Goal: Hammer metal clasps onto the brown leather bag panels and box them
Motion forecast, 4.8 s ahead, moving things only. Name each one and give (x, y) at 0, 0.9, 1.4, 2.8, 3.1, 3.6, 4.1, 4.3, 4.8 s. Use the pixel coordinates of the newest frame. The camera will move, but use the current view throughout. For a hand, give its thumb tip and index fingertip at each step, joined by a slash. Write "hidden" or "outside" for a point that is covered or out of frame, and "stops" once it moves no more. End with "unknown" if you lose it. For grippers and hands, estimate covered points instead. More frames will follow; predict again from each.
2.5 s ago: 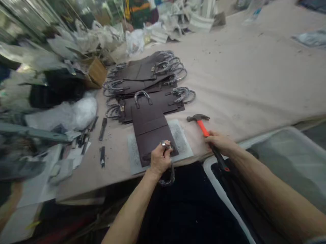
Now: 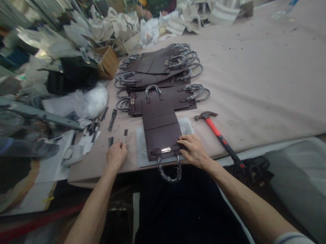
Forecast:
dark flat steel punch: (112, 142) (112, 142) (112, 142) (114, 141) (123, 141) (155, 146) (155, 148) (156, 147) (158, 149)
left hand: (125, 144)/(124, 148) (152, 157)/(157, 157) (149, 158)/(157, 159) (115, 148)/(112, 150) (126, 140)/(123, 141) (158, 147)/(157, 145) (158, 147)/(157, 146) (158, 148)/(158, 146) (162, 150)/(164, 147)
right hand: (182, 150)/(177, 143) (178, 151)/(174, 150) (181, 153)/(177, 156) (174, 151)/(172, 151) stops

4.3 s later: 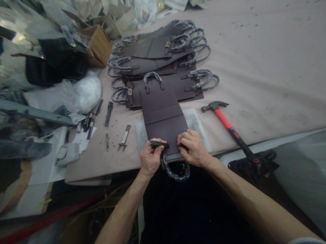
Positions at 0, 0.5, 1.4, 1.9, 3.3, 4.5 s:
claw hammer with red and black handle: (231, 129) (231, 129) (231, 132) (208, 156) (227, 132) (227, 132)
dark flat steel punch: (159, 144) (163, 146) (165, 149) (164, 148) (168, 148) (167, 142)
left hand: (162, 144)/(162, 142) (166, 146)/(168, 143) (168, 146)/(170, 144) (168, 146)/(170, 144) (167, 147)/(170, 145) (168, 143)/(171, 142)
right hand: (180, 147)/(179, 147) (180, 147)/(179, 148) (225, 131)/(225, 134) (207, 157)/(216, 163) (178, 148)/(175, 136) (178, 149)/(173, 136)

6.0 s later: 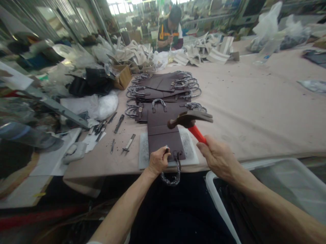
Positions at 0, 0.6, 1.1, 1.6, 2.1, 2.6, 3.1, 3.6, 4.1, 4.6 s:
dark flat steel punch: (167, 151) (167, 151) (169, 151) (169, 151) (133, 140) (133, 146) stops
thin metal hole punch: (113, 146) (113, 146) (113, 146) (113, 146) (113, 146) (113, 146) (111, 144) (127, 136) (161, 146) (164, 148)
left hand: (168, 153)/(169, 151) (167, 153)/(170, 151) (168, 154)/(170, 151) (169, 154)/(171, 151) (133, 143)/(133, 144) (111, 144)/(106, 146) (115, 143)/(112, 146) (131, 137)/(128, 137) (163, 147)/(164, 148) (164, 149)/(166, 150)
right hand: (196, 145)/(201, 151) (200, 146)/(201, 152) (207, 143)/(209, 151) (170, 155)/(168, 147) (171, 155)/(169, 147) (171, 157)/(168, 147) (170, 155)/(168, 147) (171, 157)/(168, 147) stops

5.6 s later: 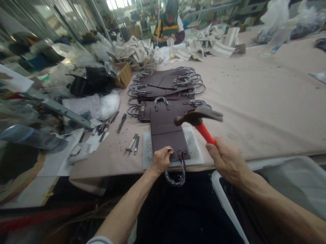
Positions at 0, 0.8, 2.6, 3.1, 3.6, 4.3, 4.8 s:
claw hammer with red and black handle: (213, 144) (205, 155) (222, 152) stops
brown leather bag panel with handles: (167, 131) (167, 131) (166, 131) (146, 131) outside outside hidden
thin metal hole punch: (170, 151) (169, 153) hidden (136, 147) stops
left hand: (171, 152)/(173, 153) (171, 152)/(173, 153) (151, 124)/(150, 127) (129, 123)/(130, 123) outside outside unknown
right hand: (204, 147)/(209, 153) (200, 155)/(208, 160) (185, 170)/(185, 170) unknown

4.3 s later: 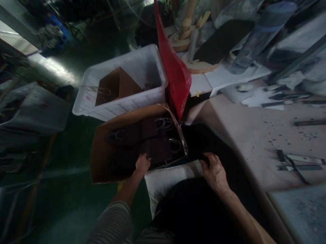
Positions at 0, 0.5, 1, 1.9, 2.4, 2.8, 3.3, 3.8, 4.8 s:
silver two-pronged punch: (298, 167) (298, 167) (298, 167) (298, 167) (298, 167) (298, 167) (298, 167) (298, 167) (298, 160)
right hand: (203, 160)/(203, 155) (271, 216)/(275, 203) outside outside unknown

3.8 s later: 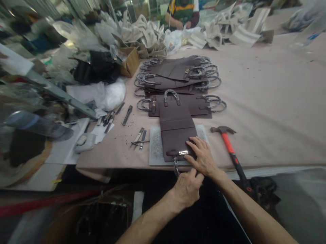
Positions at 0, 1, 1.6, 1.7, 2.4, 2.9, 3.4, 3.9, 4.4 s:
silver two-pronged punch: (138, 138) (137, 135) (147, 146) (151, 148) (157, 154) (159, 155) (159, 156) (162, 155) (165, 153)
left hand: (200, 184)/(203, 178) (135, 141)/(133, 141) (155, 147)/(151, 145) (160, 149)/(157, 147) (163, 154)/(163, 152) (165, 155)/(166, 153) (165, 155)/(166, 153) (167, 154)/(169, 153) (169, 153)/(170, 152)

